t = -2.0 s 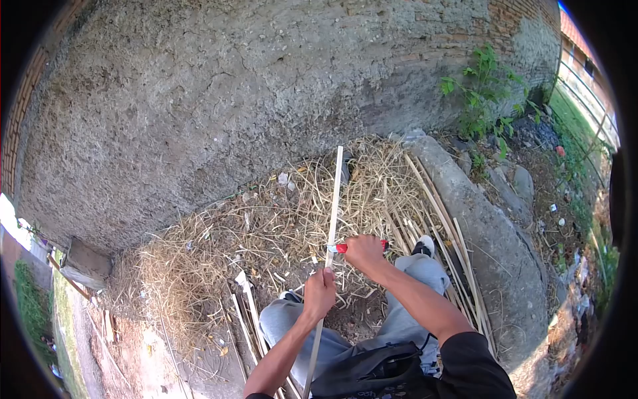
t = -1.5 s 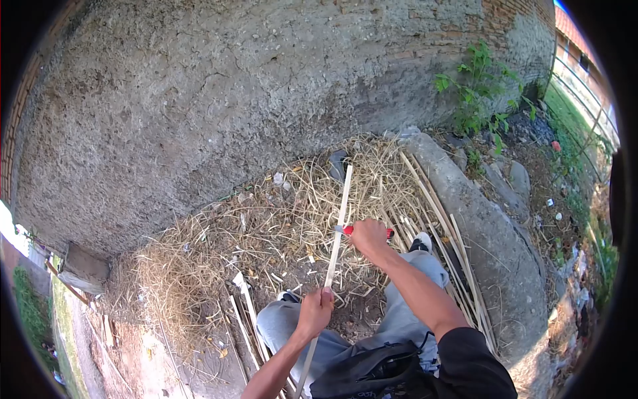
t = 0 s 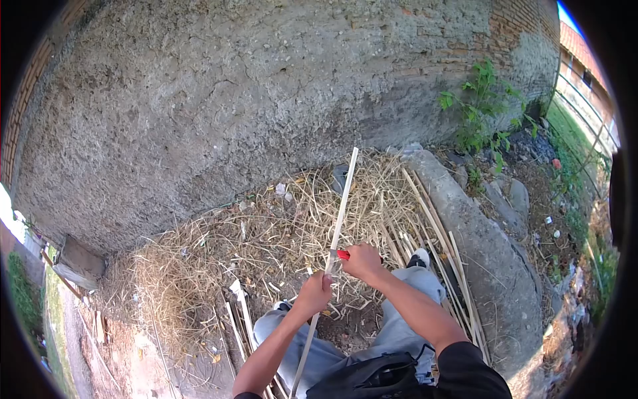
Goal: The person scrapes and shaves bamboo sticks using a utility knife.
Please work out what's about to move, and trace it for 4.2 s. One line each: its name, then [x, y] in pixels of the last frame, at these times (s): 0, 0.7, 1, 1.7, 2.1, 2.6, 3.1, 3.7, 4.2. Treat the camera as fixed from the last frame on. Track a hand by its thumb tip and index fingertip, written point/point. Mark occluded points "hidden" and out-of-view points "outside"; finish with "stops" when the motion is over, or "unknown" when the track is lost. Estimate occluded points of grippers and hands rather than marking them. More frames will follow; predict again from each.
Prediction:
red utility knife: [348, 256] [350, 259] [350, 256] [358, 244] [353, 243] [378, 219] [375, 233] [378, 232] [369, 239]
long flat bamboo strip: [328, 269] [329, 272] [330, 275] [330, 284] [323, 296] [302, 323] [298, 303] [299, 299] [265, 294]
left hand: [329, 278]/[328, 284] [328, 273]/[331, 280] [330, 274]/[332, 283] [332, 290]/[332, 300] [323, 308]/[323, 318] [298, 339]/[300, 348] [293, 322]/[290, 320] [298, 311]/[295, 303] [247, 311]/[250, 308]
right hand: [346, 259]/[349, 256] [349, 259]/[351, 261] [351, 257]/[352, 259] [358, 244]/[359, 247] [354, 246]/[356, 248] [379, 223]/[381, 224] [363, 220]/[356, 219] [367, 219]/[356, 220] [350, 241]/[346, 233]

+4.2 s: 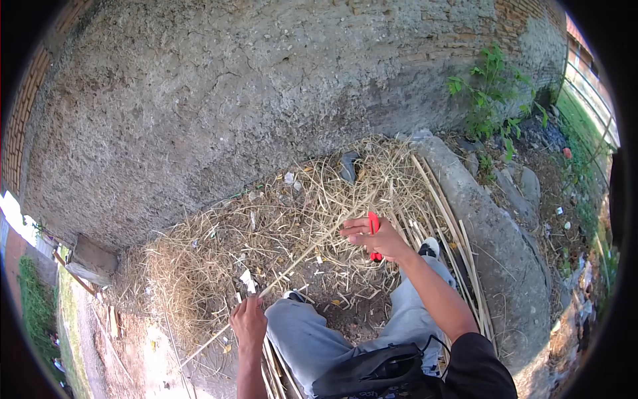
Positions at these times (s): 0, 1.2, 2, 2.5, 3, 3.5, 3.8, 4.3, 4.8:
red utility knife: [374, 229] [469, 341] [455, 353] [459, 344] [459, 333] [458, 333] [463, 329] [464, 323] [458, 322]
long flat bamboo strip: [271, 285] hidden hidden [285, 371] stops
left hand: [252, 302]/[256, 300] [294, 378]/[288, 376] [313, 391]/[307, 391] [319, 398]/[313, 398] outside [317, 398]/[311, 398] outside [316, 398]/[311, 398] outside
right hand: [354, 232]/[351, 223] [457, 342]/[456, 343] [448, 354]/[449, 356] [450, 349]/[453, 349] [452, 339]/[459, 334] [456, 335]/[458, 336] [462, 330]/[463, 331] [462, 324]/[464, 322] [460, 322]/[458, 322]

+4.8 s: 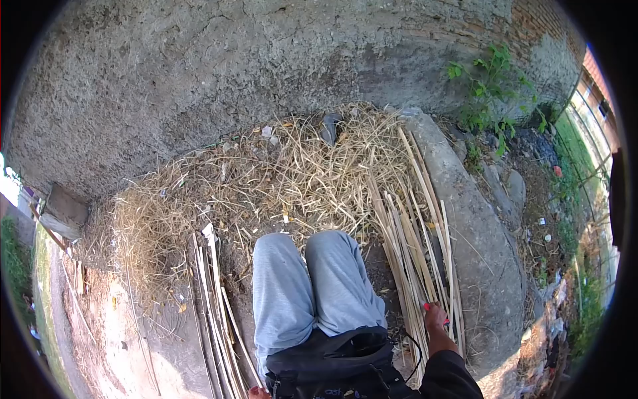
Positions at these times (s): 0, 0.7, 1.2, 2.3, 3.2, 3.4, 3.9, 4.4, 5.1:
red utility knife: [429, 308] [427, 296] [430, 300] [466, 308] [459, 310] [455, 312] [445, 307] [438, 312] [439, 312]
long flat bamboo strip: hidden hidden hidden [463, 272] [463, 278] [452, 272] [409, 261] [394, 272] [396, 274]
left hand: [266, 378]/[260, 377] [268, 371]/[262, 371] [266, 367]/[261, 367] [165, 218]/[170, 200] [239, 267]/[233, 255] [238, 275]/[237, 266] [239, 277]/[226, 262] [281, 210]/[285, 208] [224, 227]/[211, 207]
right hand: [430, 309]/[429, 308] [428, 301]/[429, 299] [429, 300]/[432, 297] [462, 303]/[467, 302] [456, 308]/[463, 303] [450, 308]/[456, 302] [438, 303]/[445, 296] [431, 309]/[436, 302] [436, 310]/[435, 304]

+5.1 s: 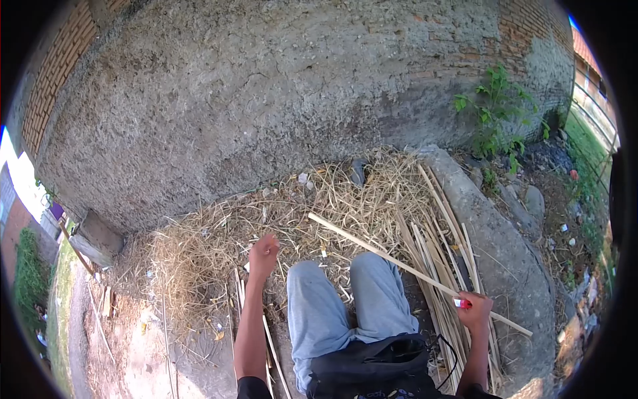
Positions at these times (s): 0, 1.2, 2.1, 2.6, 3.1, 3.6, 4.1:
red utility knife: [465, 304] [461, 310] [458, 300] [405, 249] [412, 217] [394, 222] [383, 217]
long flat bamboo strip: [424, 276] [417, 284] [415, 281] [363, 261] [345, 261] [343, 259] [331, 251]
left hand: [278, 247]/[267, 230] [310, 238]/[315, 239] [268, 246]/[247, 236] [330, 281]/[324, 270] [297, 314]/[296, 317] [332, 280]/[324, 264] [339, 241]/[349, 247]
right hand: [461, 304]/[460, 297] [458, 306]/[458, 300] [452, 298]/[453, 292] [397, 259]/[388, 250] [398, 200]/[397, 209] [376, 211]/[376, 216] [367, 216]/[363, 214]

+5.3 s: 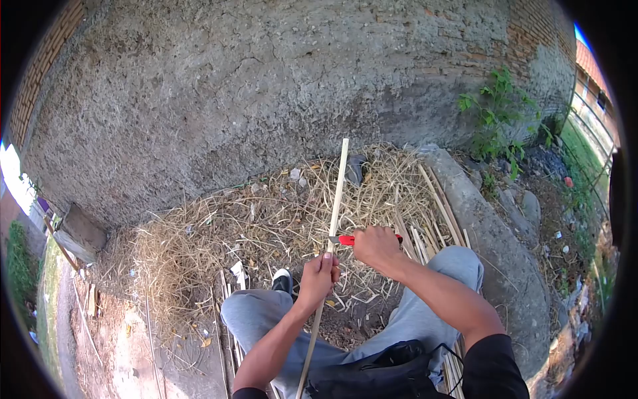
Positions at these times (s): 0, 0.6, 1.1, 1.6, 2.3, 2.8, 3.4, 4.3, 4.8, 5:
red utility knife: [357, 240] [358, 240] [374, 225] [377, 226] [394, 204] [362, 228] [349, 246] [348, 252] [351, 246] [349, 245]
long flat bamboo strip: [327, 262] [327, 275] [337, 274] [342, 282] [332, 270] [325, 271] [328, 267] [327, 268] stops
left hand: [328, 254]/[338, 266] [332, 256]/[338, 268] [338, 270]/[342, 284] [344, 277]/[347, 290] [327, 269]/[333, 282] [326, 261]/[333, 269] [331, 258]/[338, 265] [327, 264]/[337, 275] stops
right hand: [361, 242]/[363, 244] [362, 239]/[362, 240] [378, 226]/[379, 228] [381, 225]/[382, 228] [393, 216]/[402, 208] [366, 234]/[367, 228] [350, 250]/[354, 248] [353, 257]/[358, 256] [353, 253]/[358, 251] [352, 250]/[357, 247]

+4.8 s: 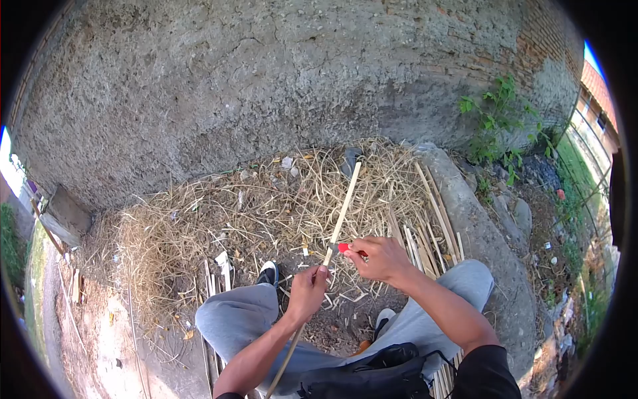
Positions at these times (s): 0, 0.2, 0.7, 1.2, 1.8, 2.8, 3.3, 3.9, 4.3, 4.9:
red utility knife: [348, 248] [347, 247] [350, 234] [368, 231] [346, 254] [367, 224] [404, 211] [358, 237] [346, 256] [380, 218]
long flat bamboo strip: [321, 275] [321, 274] [323, 278] [324, 274] [323, 271] [332, 283] [341, 288] [320, 270] [321, 272] [332, 285]
left hand: [324, 268]/[328, 280] [323, 267]/[326, 278] [327, 272]/[332, 282] [327, 271]/[330, 276] [325, 270]/[327, 276] [333, 285]/[334, 293] [333, 305]/[333, 314] [320, 270]/[328, 279] [322, 271]/[329, 280] [329, 292]/[332, 303]
right hand: [350, 256]/[355, 254] [350, 253]/[355, 249] [359, 237]/[362, 237] [366, 233]/[373, 231] [348, 259]/[350, 249] [368, 226]/[370, 223] [405, 213]/[408, 218] [355, 240]/[356, 234] [346, 261]/[347, 250] [377, 220]/[377, 218]

